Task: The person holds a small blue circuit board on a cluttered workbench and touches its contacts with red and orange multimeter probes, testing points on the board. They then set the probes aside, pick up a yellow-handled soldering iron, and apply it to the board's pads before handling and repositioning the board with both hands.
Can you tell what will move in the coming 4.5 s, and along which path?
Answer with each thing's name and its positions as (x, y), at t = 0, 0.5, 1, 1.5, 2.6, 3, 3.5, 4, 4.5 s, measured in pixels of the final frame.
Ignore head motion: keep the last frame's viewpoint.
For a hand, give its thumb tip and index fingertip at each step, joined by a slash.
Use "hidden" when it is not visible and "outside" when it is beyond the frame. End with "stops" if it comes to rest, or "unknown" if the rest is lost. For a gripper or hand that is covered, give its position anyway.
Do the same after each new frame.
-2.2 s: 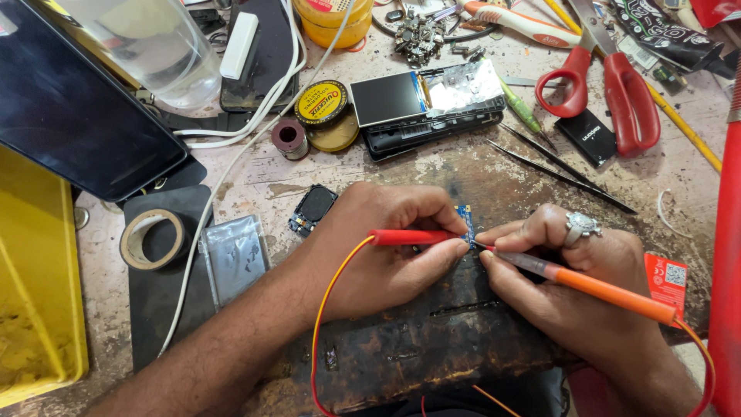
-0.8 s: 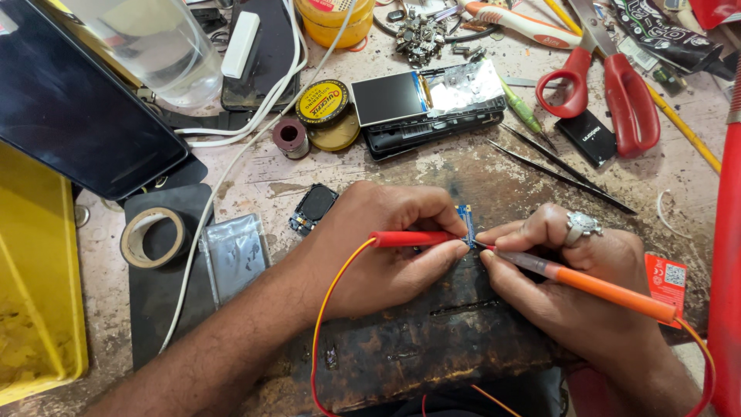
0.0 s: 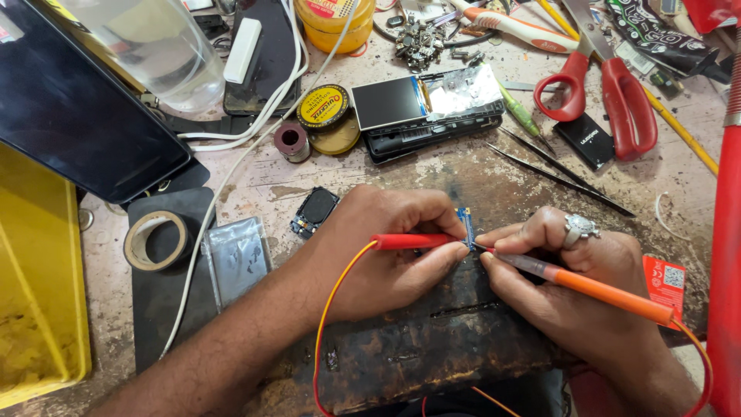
small blue circuit board: (468, 228) (467, 228) (467, 227) (467, 228) (466, 227) (466, 226) (465, 226) (443, 219) (443, 219)
red test probe: (417, 241) (415, 240) (416, 238) (416, 240) (414, 240) (412, 238) (414, 238) (374, 179) (373, 170)
orange test probe: (581, 284) (581, 284) (580, 282) (580, 284) (578, 283) (576, 285) (573, 281) outside hidden
left hand: (459, 255)/(452, 238) (459, 255)/(451, 236) (459, 255)/(451, 236) (459, 256)/(451, 237) (457, 255)/(450, 239) (457, 256)/(450, 240) (457, 255)/(449, 237) (435, 172)/(428, 162) (433, 141)/(431, 121)
right hand: (489, 261)/(509, 256) (488, 260)/(511, 256) (488, 260)/(510, 254) (489, 261)/(512, 255) (488, 263)/(513, 256) (488, 263)/(511, 259) (491, 266)/(512, 261) (471, 364)/(468, 323) outside/(467, 403)

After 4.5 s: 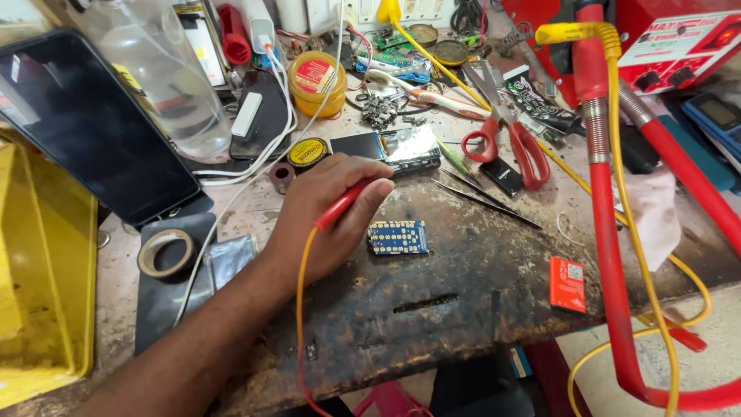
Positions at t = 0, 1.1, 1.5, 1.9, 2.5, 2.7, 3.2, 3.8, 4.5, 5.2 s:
red test probe: (344, 203) (352, 225) (411, 205) (487, 83) (485, 96) stops
orange test probe: hidden (485, 255) (455, 245) (506, 101) (511, 113) stops
yellow-handled soldering iron: (549, 34) (549, 34) (549, 34) (549, 34) (549, 34) (559, 20) (629, 26) (652, 236) (572, 267) (558, 291)
left hand: (390, 185)/(388, 171) (385, 187)/(375, 167) (396, 211)/(382, 141) (414, 265)/(410, 173) (402, 250)/(404, 179) (401, 246)/(403, 174) (404, 252)/(407, 210) (403, 255)/(395, 207) (400, 253)/(389, 215) (400, 252)/(383, 216)
right hand: outside/(423, 387) (479, 258)/(452, 217) (416, 246)/(407, 234) (518, 106)/(498, 67) (562, 86)/(598, 57) (548, 28)/(570, 5) (678, 26)/(643, 55) (712, 270)/(677, 251) (611, 304)/(606, 290) (589, 313)/(597, 307)

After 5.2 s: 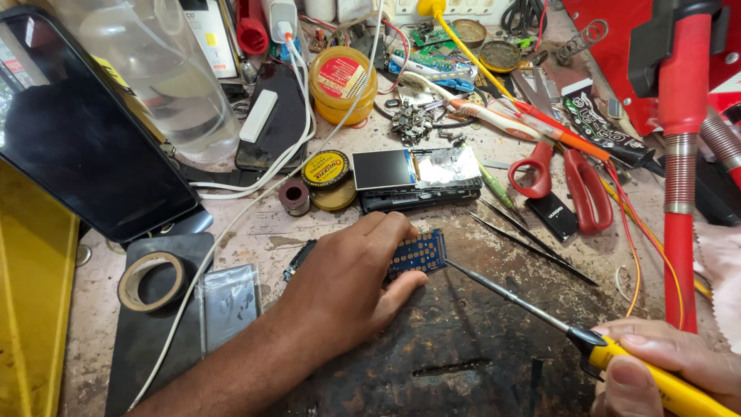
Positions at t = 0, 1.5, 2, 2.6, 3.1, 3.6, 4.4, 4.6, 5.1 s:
yellow-handled soldering iron: (602, 349) (600, 341) (597, 339) (596, 339) stops
right hand: (628, 369)/(637, 361) (625, 355)/(639, 351) (627, 348)/(638, 342) (624, 349)/(635, 347) (620, 349)/(636, 340) (621, 343)/(639, 333) (618, 347)/(634, 342) (618, 345)/(634, 334) (614, 342)/(630, 339)

